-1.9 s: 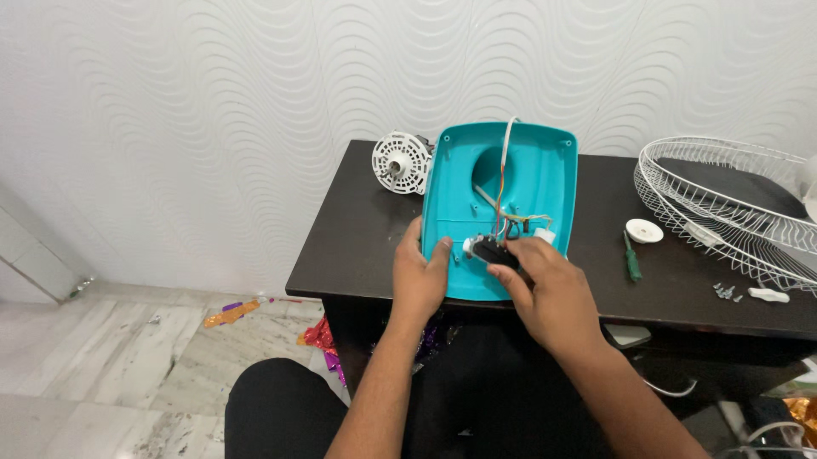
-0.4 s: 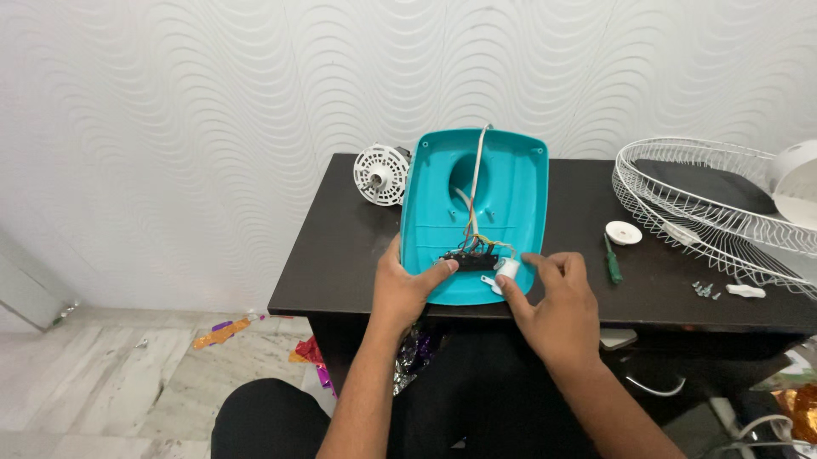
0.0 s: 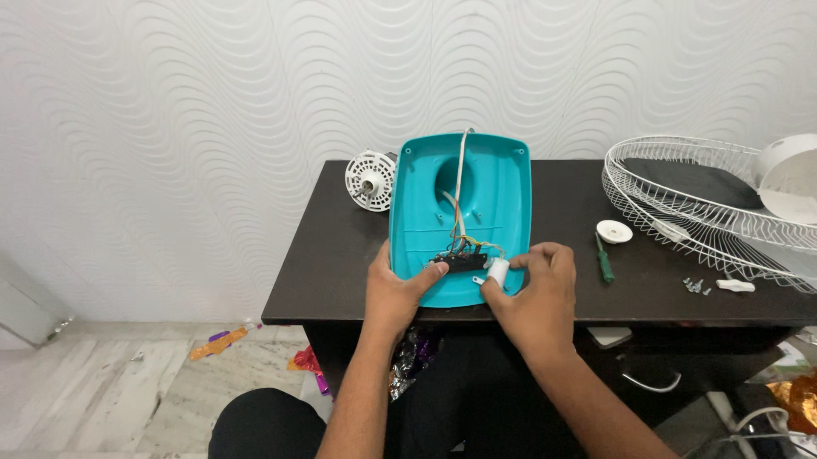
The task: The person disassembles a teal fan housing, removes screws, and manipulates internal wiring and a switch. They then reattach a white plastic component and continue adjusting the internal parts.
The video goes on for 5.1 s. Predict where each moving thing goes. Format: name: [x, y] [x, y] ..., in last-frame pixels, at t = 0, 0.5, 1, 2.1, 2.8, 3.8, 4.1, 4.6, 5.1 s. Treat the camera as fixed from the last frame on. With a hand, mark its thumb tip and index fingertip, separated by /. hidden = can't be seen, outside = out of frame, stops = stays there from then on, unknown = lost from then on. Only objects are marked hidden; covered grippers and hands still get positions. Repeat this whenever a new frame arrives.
teal fan base housing: [461, 218] [461, 217] [461, 218] [458, 214] [459, 213] [464, 193] stops
black switch block: [461, 261] [461, 266] [461, 266] [461, 261] [459, 260] [473, 239] [469, 236] stops
white cylindrical capacitor: [498, 272] [496, 276] [549, 259] [523, 216] [442, 189] [461, 171] [458, 171] stops
left hand: [444, 267]/[425, 239] [443, 271]/[424, 242] [443, 271]/[420, 241] [444, 267]/[422, 239] [445, 265]/[422, 239] [457, 247]/[444, 225] [455, 243]/[443, 220] [451, 240]/[438, 215] [448, 237]/[436, 214]
right hand: [491, 283]/[514, 267] [478, 289]/[509, 263] [539, 263]/[547, 237] [511, 227]/[534, 209] [545, 212]/[538, 208] [720, 300]/[732, 289] [699, 301]/[705, 284] [695, 294]/[701, 281] [697, 295]/[697, 287]

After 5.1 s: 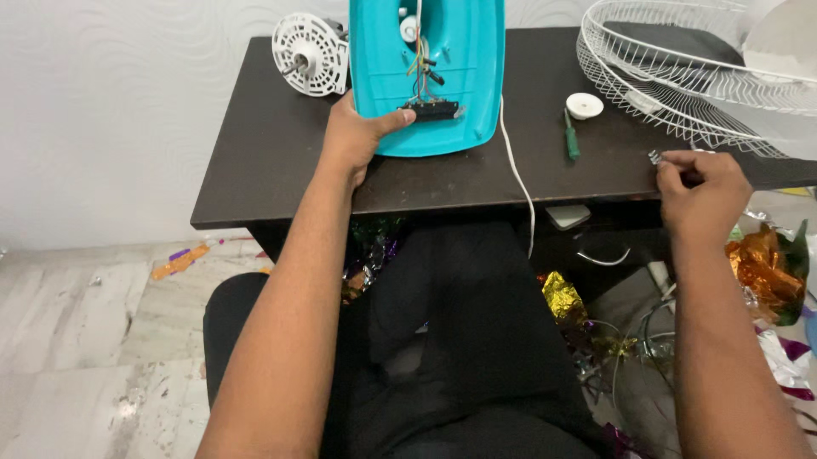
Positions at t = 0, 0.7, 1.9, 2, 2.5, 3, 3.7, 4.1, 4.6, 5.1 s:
teal fan base housing: [426, 66] [425, 49] stops
small metal screw: [663, 161] hidden [457, 107] stops
right hand: [667, 171]/[669, 162] [629, 118]/[629, 121] [460, 110]/[465, 104] stops

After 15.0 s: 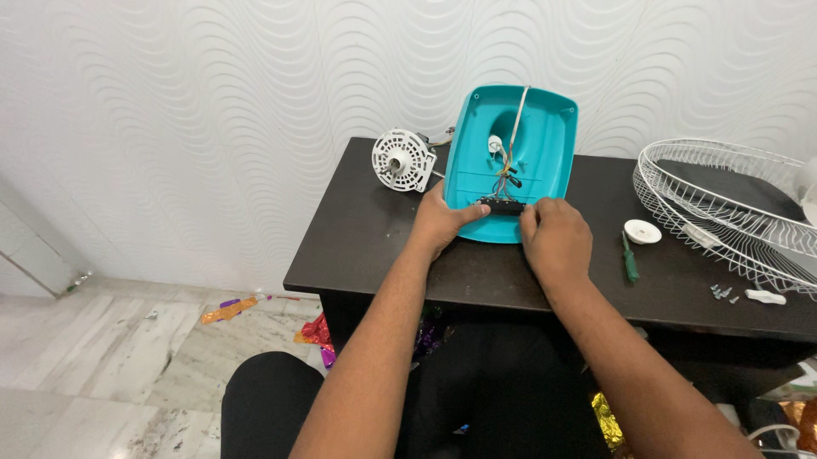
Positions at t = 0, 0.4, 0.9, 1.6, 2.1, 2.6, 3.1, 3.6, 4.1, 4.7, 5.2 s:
right hand: [529, 207]/[537, 216] [529, 212]/[536, 214] [532, 209]/[541, 217] [531, 210]/[538, 215] [529, 210]/[539, 216] [531, 211]/[541, 213] [533, 207]/[541, 209] [530, 205]/[538, 207] [706, 282]/[705, 281] [729, 302]/[742, 298] [730, 294]/[738, 296]

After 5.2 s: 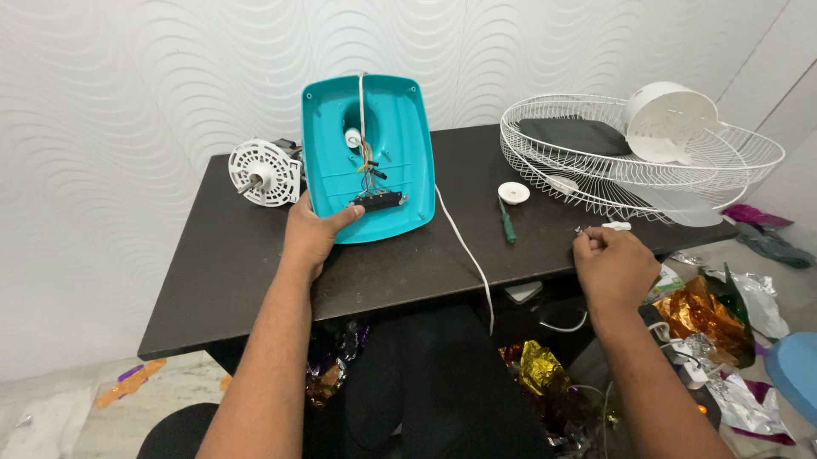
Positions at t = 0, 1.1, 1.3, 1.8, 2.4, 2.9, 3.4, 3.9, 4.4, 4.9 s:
small metal screw: [585, 232] [346, 191] [342, 203] [352, 202] [357, 201] [343, 210] stops
left hand: [360, 212]/[343, 192] [353, 212]/[342, 192] [345, 211]/[340, 191] stops
right hand: [583, 235]/[589, 235] [344, 191]/[348, 183] [343, 208]/[343, 200] [350, 206]/[355, 197] [362, 204]/[364, 197] [349, 214]/[349, 202] [353, 217]/[350, 206] stops

